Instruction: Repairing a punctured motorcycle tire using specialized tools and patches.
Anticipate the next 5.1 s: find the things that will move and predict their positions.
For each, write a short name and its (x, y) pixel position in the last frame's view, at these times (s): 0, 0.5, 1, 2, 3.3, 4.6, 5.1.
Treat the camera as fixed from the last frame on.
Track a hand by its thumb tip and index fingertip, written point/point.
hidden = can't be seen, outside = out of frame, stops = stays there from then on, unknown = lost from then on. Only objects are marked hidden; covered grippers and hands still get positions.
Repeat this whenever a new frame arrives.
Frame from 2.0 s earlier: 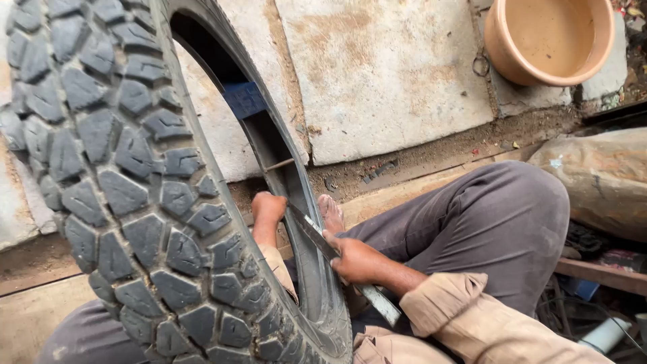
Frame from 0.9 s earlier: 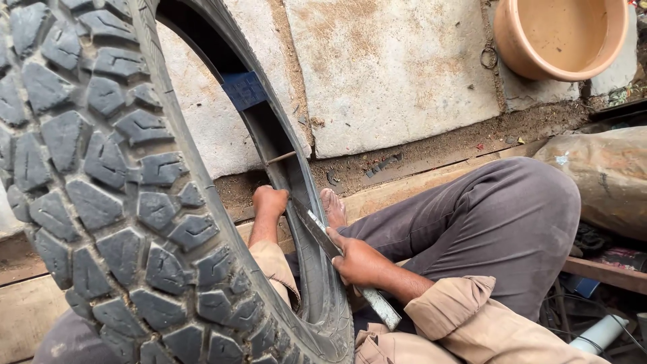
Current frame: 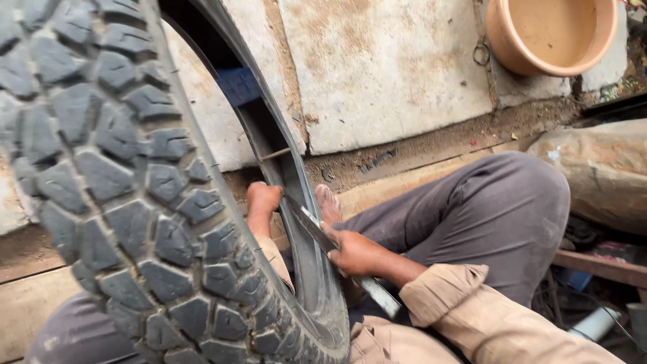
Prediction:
black motorcycle tire: (168, 177) (143, 190) (141, 200) (141, 188) (158, 189) (171, 176) (170, 169)

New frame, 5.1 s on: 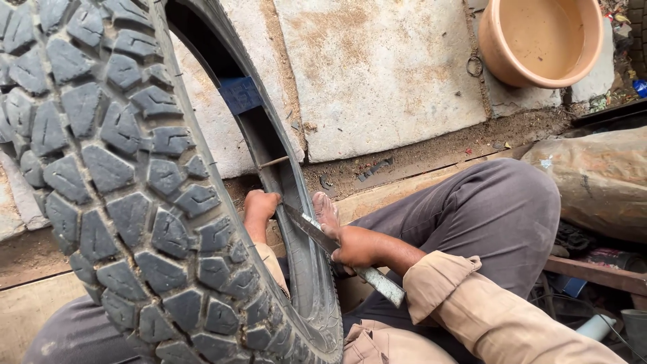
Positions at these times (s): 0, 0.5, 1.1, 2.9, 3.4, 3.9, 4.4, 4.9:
black motorcycle tire: (168, 172) (134, 183) (156, 177) (135, 142) (130, 159) (144, 162) (187, 161) (181, 158)
long knife with wrapped handle: (339, 251) (338, 250) (337, 248) hidden (331, 274) stops
left hand: (276, 197)/(271, 200) (281, 197)/(271, 201) (280, 197)/(274, 200) (275, 212)/(276, 222) (287, 188)/(287, 195) (300, 202)/(281, 212) (297, 201)/(276, 211) (296, 197)/(273, 208)

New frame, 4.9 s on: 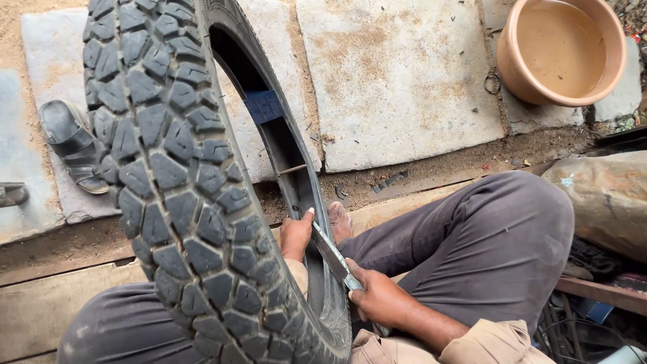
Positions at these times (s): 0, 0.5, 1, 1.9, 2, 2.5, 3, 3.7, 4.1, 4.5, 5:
black motorcycle tire: (210, 178) (194, 191) (175, 180) (167, 187) (144, 179) (157, 196) (176, 194) (167, 199) (170, 206) (157, 199) (177, 196)
right hand: (353, 296)/(348, 259) (353, 295)/(345, 259) (353, 295)/(345, 261) (353, 295)/(346, 259) (353, 295)/(345, 259) (351, 292)/(340, 259) (357, 293)/(358, 302) (351, 279)/(351, 292) stops

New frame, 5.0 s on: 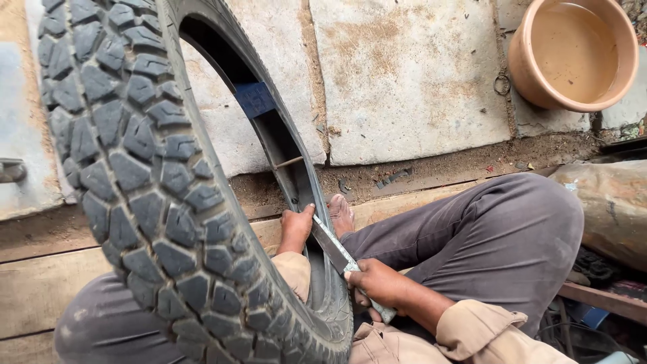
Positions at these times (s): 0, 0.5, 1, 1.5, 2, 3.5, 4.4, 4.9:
black motorcycle tire: (176, 176) (163, 189) (159, 166) (152, 180) (162, 180) (151, 175) (190, 177) (134, 189)

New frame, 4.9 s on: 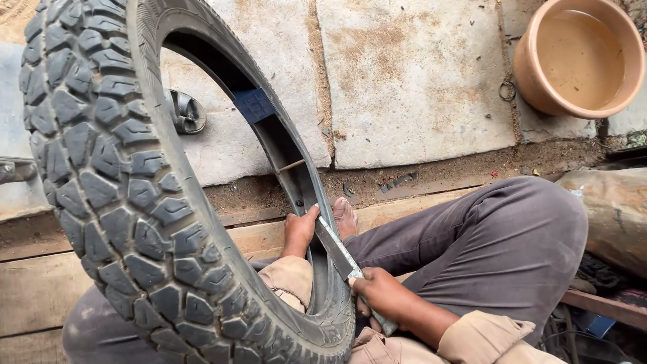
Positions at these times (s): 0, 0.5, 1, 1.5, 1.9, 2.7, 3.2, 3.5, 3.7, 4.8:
black motorcycle tire: (144, 190) (178, 183) (189, 172) (141, 201) (169, 196) (190, 172) (180, 171) (148, 193) (174, 183) (181, 180)

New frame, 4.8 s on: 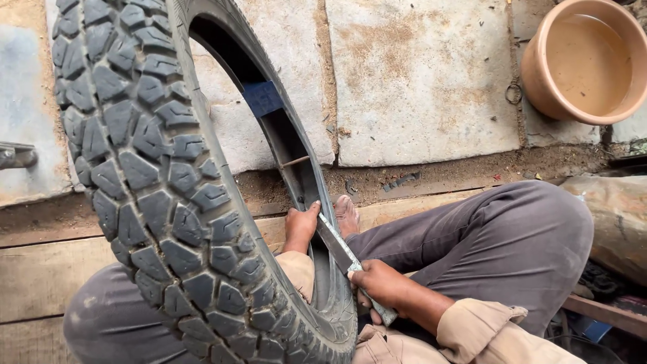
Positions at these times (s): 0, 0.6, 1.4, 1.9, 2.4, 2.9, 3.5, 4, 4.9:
black motorcycle tire: (184, 176) (162, 184) (188, 171) (156, 187) (185, 175) (160, 184) (113, 196) (101, 201) (112, 186)
left hand: (318, 203)/(296, 214) (317, 208)/(298, 215) (313, 209)/(294, 214) (318, 204)/(297, 214) (314, 208)/(296, 214) (311, 202)/(291, 210) (301, 205)/(301, 194) stops
right hand: (351, 274)/(353, 287) (353, 279)/(356, 292) (353, 280)/(357, 293) (352, 278)/(353, 291) (350, 277)/(354, 290) (355, 276)/(357, 289) (354, 276)/(354, 288) (360, 277)/(352, 279) (365, 271)/(357, 237)

